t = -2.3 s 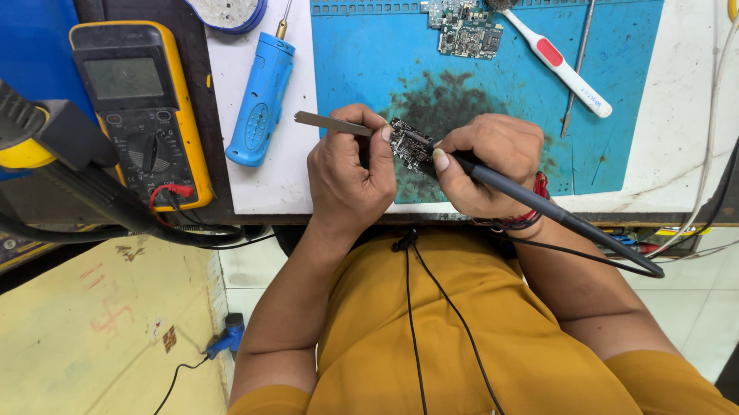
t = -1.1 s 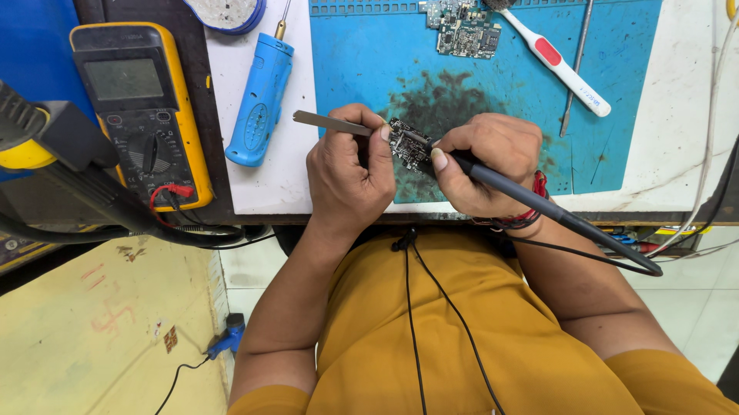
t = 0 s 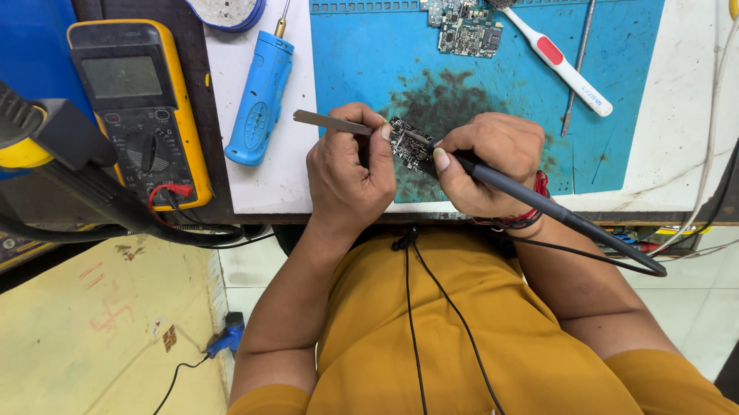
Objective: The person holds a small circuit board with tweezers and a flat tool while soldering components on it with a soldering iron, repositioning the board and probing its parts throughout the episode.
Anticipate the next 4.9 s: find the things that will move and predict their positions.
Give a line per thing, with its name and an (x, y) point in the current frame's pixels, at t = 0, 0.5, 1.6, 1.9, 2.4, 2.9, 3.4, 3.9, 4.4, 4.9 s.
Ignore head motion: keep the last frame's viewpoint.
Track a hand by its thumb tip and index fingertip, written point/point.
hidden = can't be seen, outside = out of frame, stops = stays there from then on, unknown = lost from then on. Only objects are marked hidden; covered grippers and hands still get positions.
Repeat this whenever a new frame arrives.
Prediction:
black soldering iron: (508, 184) (507, 185) (506, 187) (504, 187) (505, 187) (494, 180) (520, 165) (512, 173) stops
right hand: (441, 149)/(450, 149) (441, 148)/(450, 149) (439, 149)/(447, 150) (439, 150)/(447, 150) (440, 149)/(450, 149) (439, 133)/(460, 121) (452, 136)/(459, 139) (439, 139)/(447, 141) stops

